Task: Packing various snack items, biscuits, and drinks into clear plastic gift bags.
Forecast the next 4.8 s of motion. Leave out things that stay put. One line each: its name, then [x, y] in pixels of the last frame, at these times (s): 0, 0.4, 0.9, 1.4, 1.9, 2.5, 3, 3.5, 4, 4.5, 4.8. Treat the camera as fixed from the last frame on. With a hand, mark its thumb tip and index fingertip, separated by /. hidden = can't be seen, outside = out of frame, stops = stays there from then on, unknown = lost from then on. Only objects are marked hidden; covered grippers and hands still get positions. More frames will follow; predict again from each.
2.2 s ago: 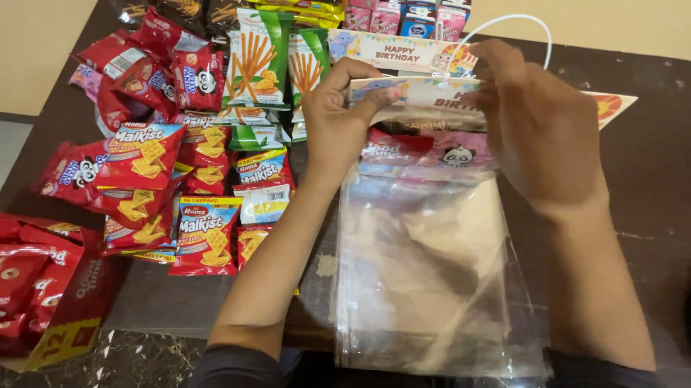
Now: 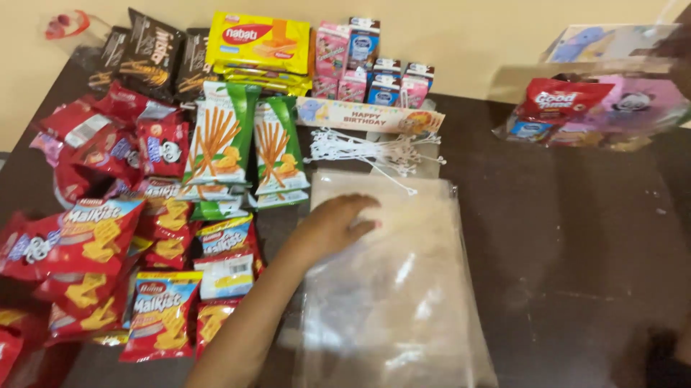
filled birthday gift bag: [594, 97] [564, 74] [557, 80] [542, 79] [538, 70] [515, 115] stops
empty clear plastic bag: [389, 286] [387, 260] [389, 264] [389, 265] [390, 267] [390, 284] [385, 306] [384, 312] [382, 321] [388, 311] [388, 305]
left hand: [374, 223]/[379, 205] [374, 266]/[366, 222] [374, 262]/[366, 219] [360, 253]/[363, 225] [372, 264]/[370, 232] [377, 287]/[376, 238] [389, 308]/[391, 264] [372, 377]/[379, 378] [391, 362]/[379, 366] [394, 371]/[396, 364] [398, 369]/[405, 359]
right hand: [663, 55]/[647, 57] [614, 15]/[610, 17] [622, 43]/[600, 33] [608, 40]/[599, 19] [601, 28]/[611, 10] [453, 213]/[456, 217] [432, 303]/[446, 265] [450, 292]/[458, 264] [447, 292]/[448, 273] [466, 286]/[470, 269] [472, 283]/[479, 271]

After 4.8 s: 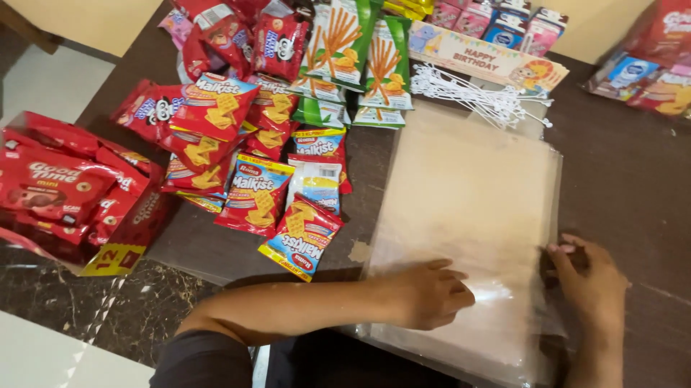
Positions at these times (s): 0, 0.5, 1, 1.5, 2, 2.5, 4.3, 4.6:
empty clear plastic bag: [464, 242] [459, 238] [461, 236] [453, 241] [428, 241] stops
Malkist cracker packet: [301, 238] [301, 238] [301, 238] [301, 238] [307, 241] [420, 213] hidden [448, 250]
red Hello Panda packet: [279, 46] [279, 46] [279, 46] [279, 46] [279, 46] [279, 46] [170, 41] [427, 187]
left hand: [454, 309]/[461, 303] [451, 333]/[469, 327] [438, 328]/[467, 323] [438, 334]/[471, 324] [440, 337]/[466, 332] [465, 328]/[499, 322] unknown
right hand: [553, 247]/[560, 239] [546, 248]/[550, 244] [549, 239]/[551, 240] [559, 229]/[551, 220] [330, 239]/[348, 219] [457, 199]/[458, 180] [214, 44]/[196, 1] [427, 171]/[420, 169]

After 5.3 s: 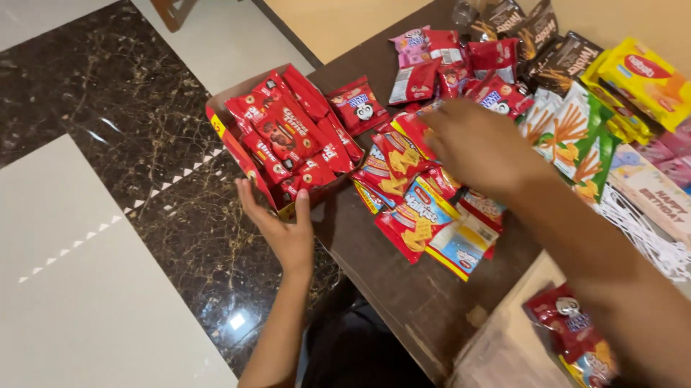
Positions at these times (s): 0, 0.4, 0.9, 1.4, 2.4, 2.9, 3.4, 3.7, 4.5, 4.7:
red Hello Panda packet: [561, 314] [561, 314] [561, 314] [561, 314] [561, 314] [555, 313] [550, 312] [542, 302] [528, 296] [528, 296]
red Hello Panda packet: [358, 106] [350, 120] [394, 74] [477, 122] [491, 115] stops
red Good Time cardboard box: [283, 138] [291, 131] [315, 110] [349, 102] [351, 97] stops
red Good Time cookie packet: [286, 133] [286, 133] [286, 133] [286, 133] [347, 61] [611, 317] [614, 381] [611, 379] [609, 353] [612, 349]
left hand: [306, 195]/[243, 182] [287, 189]/[242, 156] [258, 129]/[266, 92] [291, 72]/[291, 65] [341, 73]/[340, 56] [595, 305]/[614, 280] [546, 351]/[573, 332] [545, 341]/[553, 327] [532, 326]/[562, 313] [530, 325]/[560, 312]
right hand: [430, 149]/[430, 134] [364, 144]/[342, 94] [412, 84]/[396, 64] [495, 140]/[483, 118] [529, 197]/[533, 165] [616, 358]/[679, 292] [612, 382]/[682, 369] [613, 384]/[661, 370] [580, 385]/[577, 349] [592, 385]/[572, 353]

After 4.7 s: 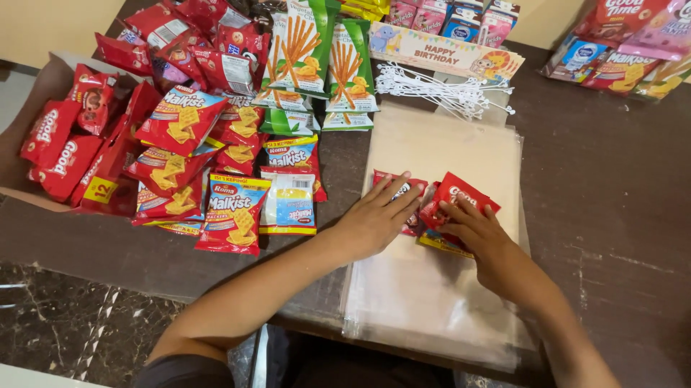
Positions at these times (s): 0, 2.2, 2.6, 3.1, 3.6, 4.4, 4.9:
green vegetable stick packet: [300, 47] [452, 130] [432, 181] stops
dark brown Twister packet: outside outside outside outside outside outside [403, 124]
yellow Nabati wafer packet: outside outside outside outside outside [441, 74] [518, 160]
left hand: [405, 227]/[419, 201] [435, 180]/[429, 142] [431, 181]/[414, 146] [267, 19]/[260, 11] outside outside [383, 145]/[371, 135]
right hand: [466, 244]/[439, 229] [684, 150]/[645, 109] [499, 213]/[498, 161] [406, 151]/[386, 103] [350, 2]/outside [484, 108]/[483, 85] [542, 179]/[539, 163]

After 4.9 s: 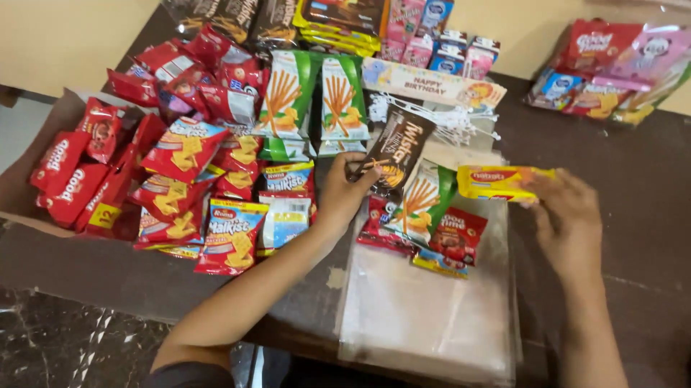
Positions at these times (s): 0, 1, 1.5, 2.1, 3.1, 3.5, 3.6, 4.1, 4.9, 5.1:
red Hello Panda packet: [382, 226] [382, 226] [382, 226] [382, 226] [382, 226] [382, 226] [382, 226] [401, 237] stops
red Good Time cookie packet: [458, 236] [458, 236] [458, 236] [454, 235] [449, 232] [449, 232] [449, 232] [448, 232] [444, 231] [453, 234]
green vegetable stick packet: [423, 202] [423, 202] [426, 201] [428, 200] [438, 163] stops
yellow Nabati wafer packet: [505, 182] [488, 179] [492, 174] stops
left hand: [379, 168]/[367, 159] [385, 177]/[374, 163] [387, 178]/[373, 166] [387, 183]/[372, 158] [397, 184]/[395, 163] [409, 199]/[397, 182] [410, 200]/[398, 180] [425, 232]/[396, 232] [423, 235]/[403, 221] [420, 260]/[437, 212]
right hand: [530, 200]/[526, 184] [513, 181]/[501, 175] [467, 200]/[440, 195] [423, 264]/[417, 217] [464, 203]/[449, 186] [481, 212]/[454, 204] [479, 220]/[456, 207] [471, 258]/[441, 240] [459, 261]/[424, 242] [462, 224]/[441, 206]

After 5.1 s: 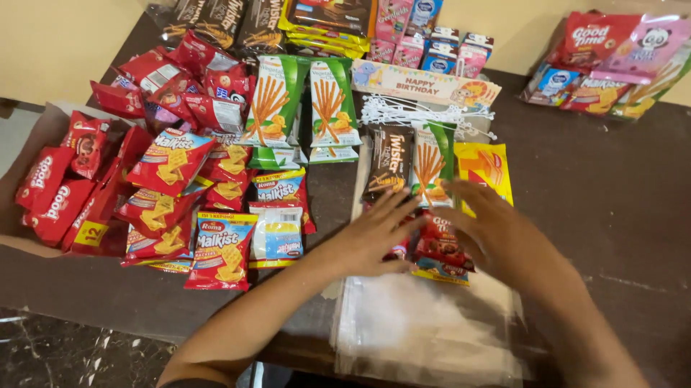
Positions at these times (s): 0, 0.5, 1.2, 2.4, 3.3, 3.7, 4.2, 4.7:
red Hello Panda packet: [397, 246] [387, 230] [388, 233] [386, 240] stops
green vegetable stick packet: [433, 165] [433, 165] [433, 165] [433, 165] [435, 143] [479, 135] [530, 147] [530, 147]
dark brown Twister packet: [391, 164] [391, 164] [391, 164] [389, 162] [383, 170] [384, 171] [389, 171] [461, 174]
yellow Nabati wafer packet: [484, 172] [484, 172] [484, 172] [484, 172] [498, 178] [545, 167] [581, 139] [581, 139]
small blue milk carton: [425, 11] outside [472, 30] [425, 208] [426, 183] [475, 177] [541, 173] [566, 189]
left hand: [414, 268]/[429, 218] [416, 268]/[429, 226] [416, 268]/[429, 226] [381, 200]/[380, 179] [368, 193]/[372, 187] [367, 193]/[370, 186] [364, 189]/[370, 178] [433, 188]/[441, 178]
right hand: [454, 230]/[432, 213] [436, 36]/outside [475, 50]/[496, 21] [438, 217]/[443, 182] [438, 191]/[439, 159] [483, 185]/[489, 153] [553, 178]/[571, 151] [577, 204]/[582, 169]

